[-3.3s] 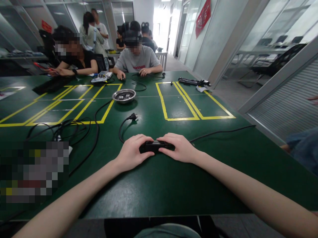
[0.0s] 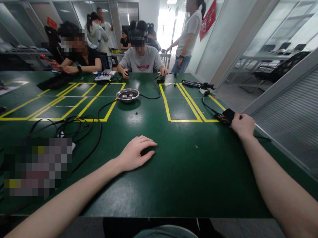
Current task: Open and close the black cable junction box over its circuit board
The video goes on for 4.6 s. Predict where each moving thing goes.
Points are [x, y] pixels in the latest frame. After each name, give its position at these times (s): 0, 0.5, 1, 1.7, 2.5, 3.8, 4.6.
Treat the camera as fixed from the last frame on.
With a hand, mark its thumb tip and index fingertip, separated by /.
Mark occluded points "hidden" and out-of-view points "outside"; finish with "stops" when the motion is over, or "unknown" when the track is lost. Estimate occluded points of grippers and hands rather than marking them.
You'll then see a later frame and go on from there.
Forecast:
black junction box cover: [229, 114] hidden hidden hidden hidden [158, 134] [158, 134]
black junction box base: [223, 121] [222, 122] [225, 122] [213, 121] [166, 168] [162, 156] [162, 156]
green circuit board with black power cable: [222, 118] [222, 119] [229, 118] [217, 118] [164, 154] [160, 147] [159, 143]
left hand: [153, 152]/[158, 148] [154, 152]/[158, 149] [154, 152]/[157, 151] [154, 153]/[157, 152] [163, 167]/[160, 152] [151, 148]/[154, 145] [151, 143]/[153, 143]
right hand: [235, 116]/[231, 118] [228, 116]/[233, 115] [220, 117]/[226, 118] [207, 119]/[215, 118] [164, 161]/[160, 152] [163, 152]/[158, 143] [162, 153]/[156, 138]

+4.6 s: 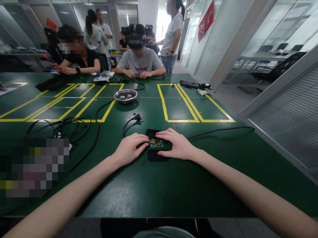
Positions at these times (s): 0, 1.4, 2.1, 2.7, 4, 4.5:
black junction box base: [158, 156] [158, 156] [158, 156] [156, 149] stops
green circuit board with black power cable: [156, 143] [155, 142] [158, 153] [156, 147] stops
left hand: [148, 144]/[150, 143] [146, 142]/[147, 142] [144, 151]/[146, 152] [144, 148]/[145, 149] [145, 146]/[148, 147] [146, 145]/[147, 148]
right hand: [159, 154]/[153, 138] [169, 138]/[170, 141] [172, 143]/[177, 150] [169, 141]/[176, 148] [164, 138]/[170, 146] [163, 138]/[168, 145]

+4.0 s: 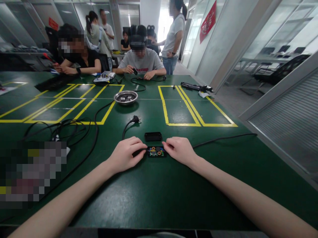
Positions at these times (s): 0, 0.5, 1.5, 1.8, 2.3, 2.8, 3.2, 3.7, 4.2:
black junction box cover: [153, 136] [153, 136] [156, 141] [156, 141] [156, 143] [157, 146] [157, 149] stops
left hand: [144, 151]/[147, 151] [146, 150]/[147, 153] [145, 143]/[149, 139] [145, 144]/[149, 141] [146, 143]/[148, 143] [146, 144]/[149, 143] [146, 143]/[149, 144] [150, 159]/[154, 147] [149, 155]/[152, 149]
right hand: [164, 142]/[170, 150] [163, 142]/[168, 149] [165, 142]/[163, 137] [164, 142]/[163, 139] [165, 141]/[163, 141] [165, 147]/[162, 145] [165, 155]/[162, 150] [164, 158]/[156, 148] [161, 158]/[155, 150]

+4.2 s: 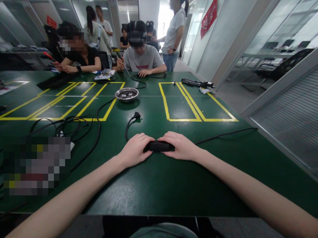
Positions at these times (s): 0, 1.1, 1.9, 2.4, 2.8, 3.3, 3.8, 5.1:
left hand: [151, 150]/[154, 144] [158, 152]/[157, 143] [159, 150]/[157, 140] [156, 149]/[155, 141] [157, 149]/[157, 144] [157, 151]/[157, 144] [157, 148]/[157, 144] [154, 152]/[159, 146]
right hand: [162, 152]/[157, 144] [161, 151]/[158, 145] [164, 149]/[157, 142] [161, 151]/[157, 140] [161, 151]/[159, 144] [160, 150]/[155, 142] [160, 158]/[152, 144] unknown

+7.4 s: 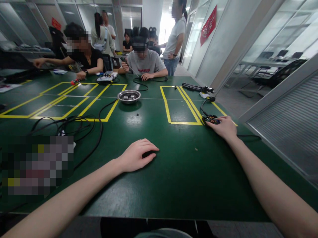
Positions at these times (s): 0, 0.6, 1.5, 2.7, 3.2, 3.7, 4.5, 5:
black junction box base: [201, 133] [161, 164] [159, 157] stops
green circuit board with black power cable: [204, 133] [162, 160] [159, 152] [158, 150] [158, 149] [157, 145] [156, 142] [156, 152]
left hand: [156, 155]/[160, 153] [161, 166]/[159, 154] [155, 161]/[159, 145] [152, 157]/[161, 147] [151, 154]/[159, 144] [150, 152]/[157, 140] [142, 143]/[143, 143] [139, 152]/[137, 154]

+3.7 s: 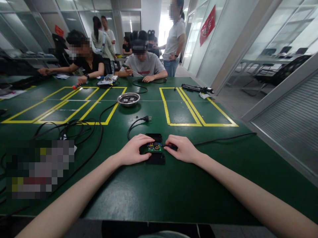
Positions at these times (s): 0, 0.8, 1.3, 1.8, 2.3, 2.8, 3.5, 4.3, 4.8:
green circuit board with black power cable: [155, 148] [154, 144] [154, 155] [155, 157] [153, 151] stops
left hand: [149, 154]/[156, 143] [141, 146]/[143, 146] [138, 155]/[136, 157] [139, 158]/[136, 159] [140, 153]/[138, 155] [142, 152]/[142, 153] [143, 151]/[141, 154] [143, 141]/[147, 135] [146, 142]/[146, 139]
right hand: [165, 147]/[167, 148] [167, 146]/[169, 148] [166, 153]/[166, 153] [166, 155]/[167, 155] [165, 149]/[166, 151] [165, 146]/[170, 153] [164, 147]/[170, 153] [165, 142]/[161, 138] [165, 144]/[161, 139]

